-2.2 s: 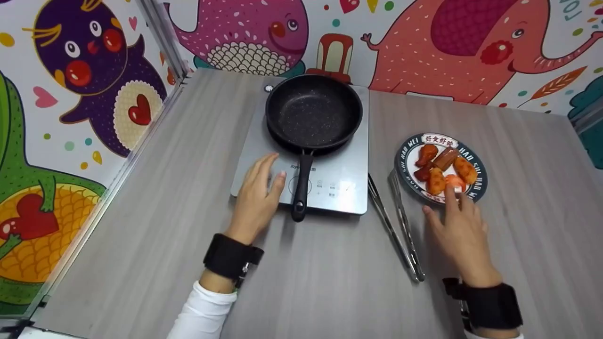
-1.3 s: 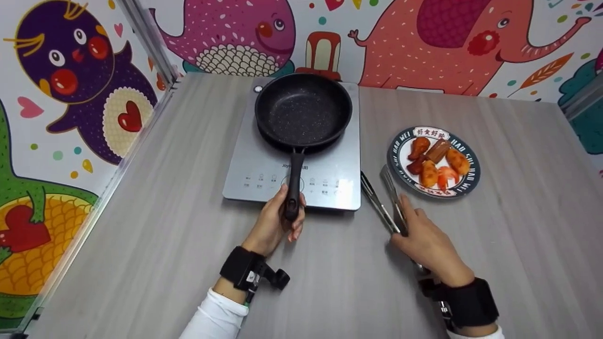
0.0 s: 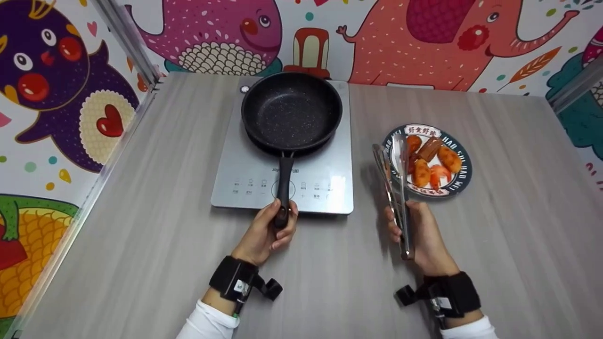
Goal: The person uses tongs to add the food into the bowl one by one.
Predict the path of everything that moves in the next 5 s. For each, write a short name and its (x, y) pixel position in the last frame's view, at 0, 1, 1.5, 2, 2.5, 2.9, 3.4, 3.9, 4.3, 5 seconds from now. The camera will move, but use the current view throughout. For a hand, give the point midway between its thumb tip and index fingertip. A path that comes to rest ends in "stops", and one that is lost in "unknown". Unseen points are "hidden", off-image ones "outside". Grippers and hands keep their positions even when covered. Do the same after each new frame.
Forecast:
metal tongs: (398, 193) (406, 176) (404, 166) (401, 162) (401, 159) (401, 160) (405, 155) (407, 146) (377, 138) (320, 146)
orange chicken drumstick: (413, 144) (413, 144) (413, 144) (409, 142) (410, 137) (409, 137) (417, 123) (416, 103) (391, 94) (323, 100)
right hand: (397, 205) (396, 175) (397, 166) (400, 163) (401, 162) (400, 165) (404, 158) (402, 154) (374, 153) (327, 178)

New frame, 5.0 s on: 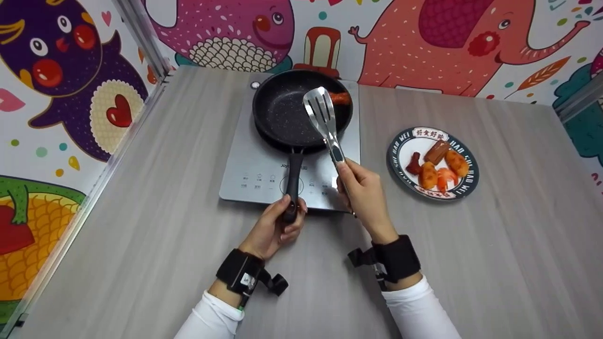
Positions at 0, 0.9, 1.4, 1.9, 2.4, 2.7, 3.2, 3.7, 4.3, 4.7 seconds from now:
metal tongs: (332, 143) (323, 143) (329, 136) (334, 124) (336, 116) (333, 115) (328, 113) (328, 109) (332, 111) (337, 115)
orange chicken drumstick: (336, 98) (317, 100) (312, 93) (315, 86) (311, 87) (306, 90) (304, 89) (302, 92) (301, 101) (301, 101)
right hand: (337, 175) (327, 164) (335, 157) (343, 143) (346, 133) (343, 130) (339, 127) (338, 124) (342, 126) (346, 129)

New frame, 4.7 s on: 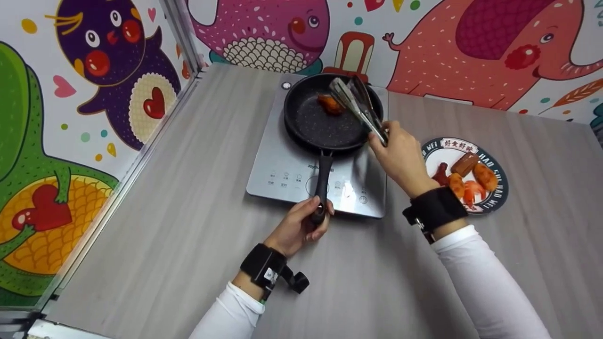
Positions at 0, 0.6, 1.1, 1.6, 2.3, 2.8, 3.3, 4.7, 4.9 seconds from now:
metal tongs: (369, 121) (385, 143) (423, 152) (433, 154) (441, 165) (454, 172) (453, 178) (447, 176) (448, 177)
brown sausage: (464, 165) (464, 165) (464, 165) (464, 165) (464, 165) (464, 165) (467, 164) (455, 150) (457, 149)
right hand: (377, 135) (387, 160) (418, 163) (430, 165) (435, 165) (452, 168) (456, 177) (445, 175) (446, 176)

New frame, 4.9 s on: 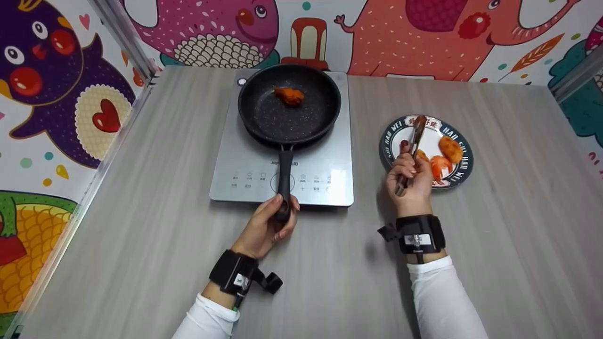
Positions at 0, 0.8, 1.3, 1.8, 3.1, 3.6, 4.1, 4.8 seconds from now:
metal tongs: (411, 155) (413, 144) (398, 133) (347, 143) (324, 160) (325, 161) (331, 158) (341, 126)
brown sausage: (418, 126) (428, 102) (414, 72) (339, 69) (302, 101) (304, 102) (311, 99) (312, 85)
right hand: (409, 154) (409, 146) (392, 141) (343, 155) (322, 172) (323, 172) (329, 168) (344, 143)

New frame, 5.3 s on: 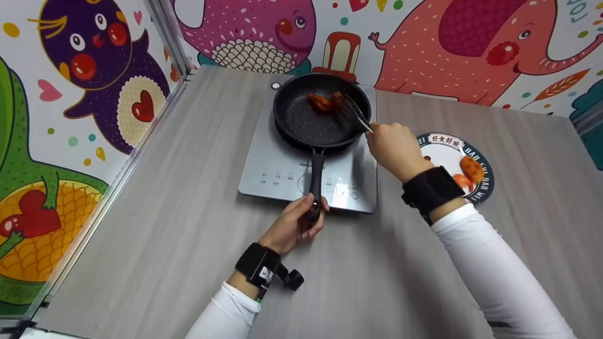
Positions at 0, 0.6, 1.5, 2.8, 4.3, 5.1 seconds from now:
metal tongs: (365, 125) (357, 120) (362, 118) (374, 147) (377, 165) (413, 162)
right hand: (373, 140) (366, 134) (369, 133) (378, 157) (378, 170) (407, 164)

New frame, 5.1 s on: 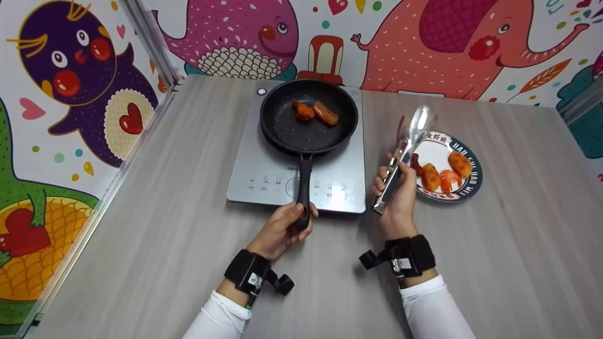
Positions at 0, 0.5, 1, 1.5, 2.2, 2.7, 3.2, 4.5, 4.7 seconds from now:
metal tongs: (399, 160) (395, 182) (399, 186) (402, 186) (401, 181) (404, 176) (406, 162) (347, 160) (344, 160)
dark red meat piece: (416, 165) (416, 165) (416, 165) (416, 165) (411, 151) (420, 139) (425, 111) (332, 99) (329, 98)
right hand: (393, 163) (394, 179) (399, 179) (400, 180) (398, 185) (402, 180) (403, 170) (348, 183) (345, 181)

